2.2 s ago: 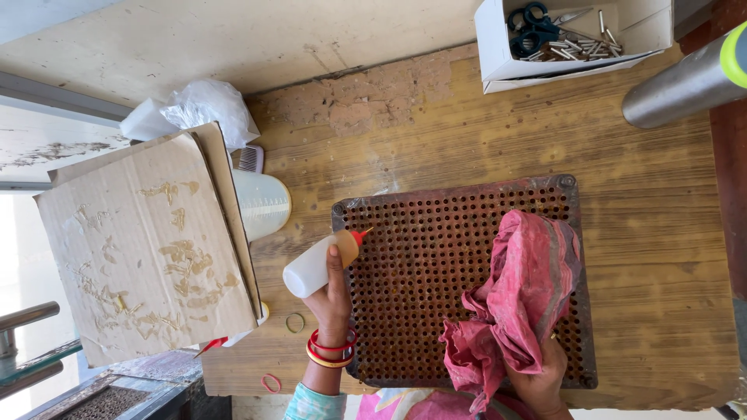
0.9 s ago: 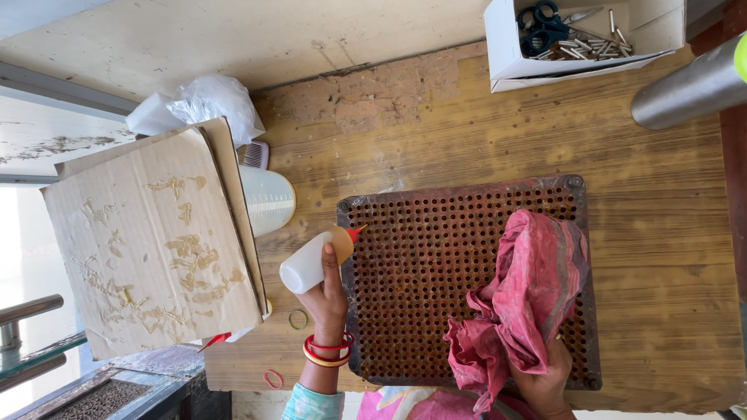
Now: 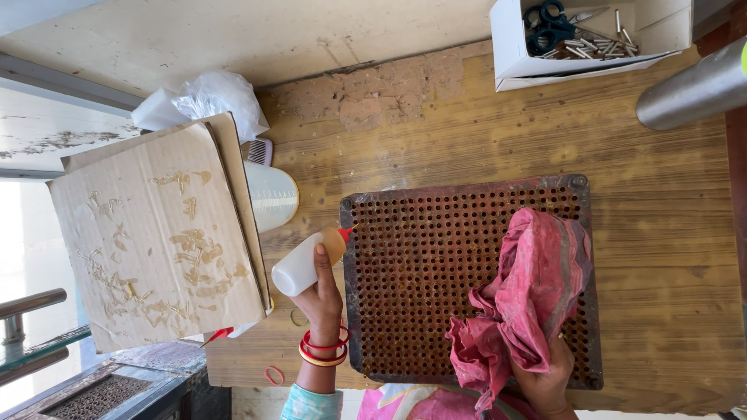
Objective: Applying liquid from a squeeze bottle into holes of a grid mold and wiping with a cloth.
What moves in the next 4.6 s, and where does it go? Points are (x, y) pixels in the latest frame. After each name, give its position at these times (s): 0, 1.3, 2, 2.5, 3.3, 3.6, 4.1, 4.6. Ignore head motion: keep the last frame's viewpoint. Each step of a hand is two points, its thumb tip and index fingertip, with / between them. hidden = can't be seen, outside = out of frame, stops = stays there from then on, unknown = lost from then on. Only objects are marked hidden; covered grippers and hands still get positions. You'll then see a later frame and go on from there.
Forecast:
translucent squeeze bottle with red nozzle: (309, 260) (349, 257) (351, 263) (349, 271) (352, 275) (351, 279) (351, 284) (354, 286)
left hand: (320, 249)/(318, 242) (359, 248)/(357, 238) (363, 255)/(358, 245) (362, 264)/(357, 252) (365, 271)/(360, 257) (363, 274)/(360, 260) (361, 281)/(357, 267) (366, 283)/(362, 271)
right hand: (512, 348)/(534, 328) (510, 347)/(528, 327) (509, 343)/(527, 326) (509, 340)/(527, 321) (509, 330)/(526, 309) stops

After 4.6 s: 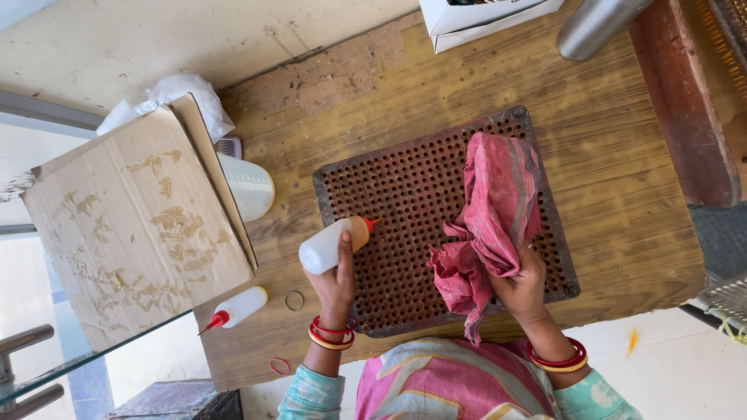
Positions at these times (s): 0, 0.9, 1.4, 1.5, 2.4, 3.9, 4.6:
translucent squeeze bottle with red nozzle: (335, 244) (336, 257) (341, 258) (340, 260) (344, 269) (345, 290) (350, 295)
left hand: (346, 237)/(341, 231) (346, 249)/(343, 241) (351, 250)/(347, 242) (352, 252)/(349, 245) (354, 260)/(353, 254) (357, 283)/(355, 275) (360, 288)/(356, 279)

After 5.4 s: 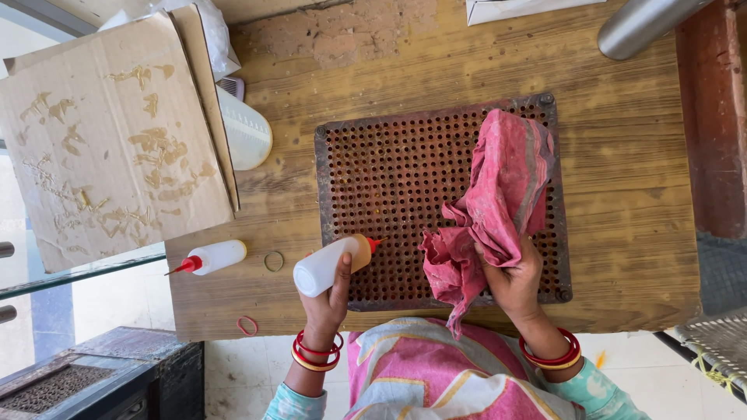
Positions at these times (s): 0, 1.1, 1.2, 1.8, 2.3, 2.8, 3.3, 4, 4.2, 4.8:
translucent squeeze bottle with red nozzle: (333, 264) (330, 279) (332, 279) (331, 288) (333, 292) (329, 295) (332, 302) stops
left hand: (346, 257)/(345, 252) (342, 274)/(341, 266) (343, 273)/(343, 265) (345, 283)/(346, 274) (348, 285)/(346, 275) (341, 291)/(342, 283) (347, 299)/(344, 285) (349, 302)/(345, 289) stops

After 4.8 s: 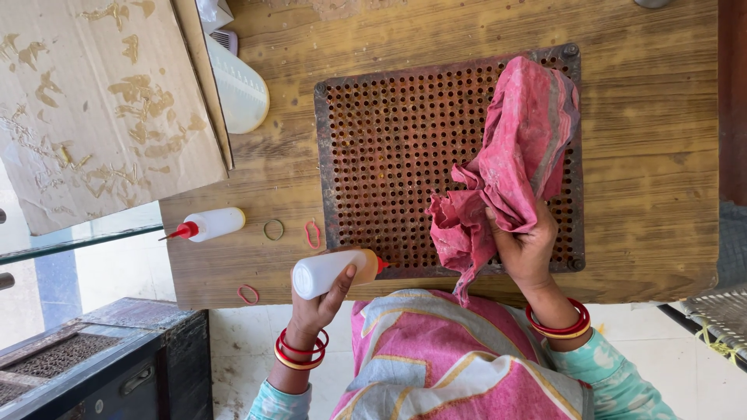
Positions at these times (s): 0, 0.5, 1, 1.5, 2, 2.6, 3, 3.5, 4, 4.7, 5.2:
translucent squeeze bottle with red nozzle: (336, 272) (339, 269) (302, 178) (317, 120) (317, 118) (317, 128) (316, 135) (319, 138) (317, 146) (317, 156) (319, 163)
left hand: (356, 268)/(351, 257) (356, 273)/(353, 268) (304, 172)/(311, 165) (327, 108)/(325, 107) (326, 106)/(327, 105) (325, 117)/(324, 115) (324, 124)/(323, 121) (330, 127)/(328, 126) (327, 136)/(326, 133) (327, 146)/(328, 145) (331, 155)/(331, 154)

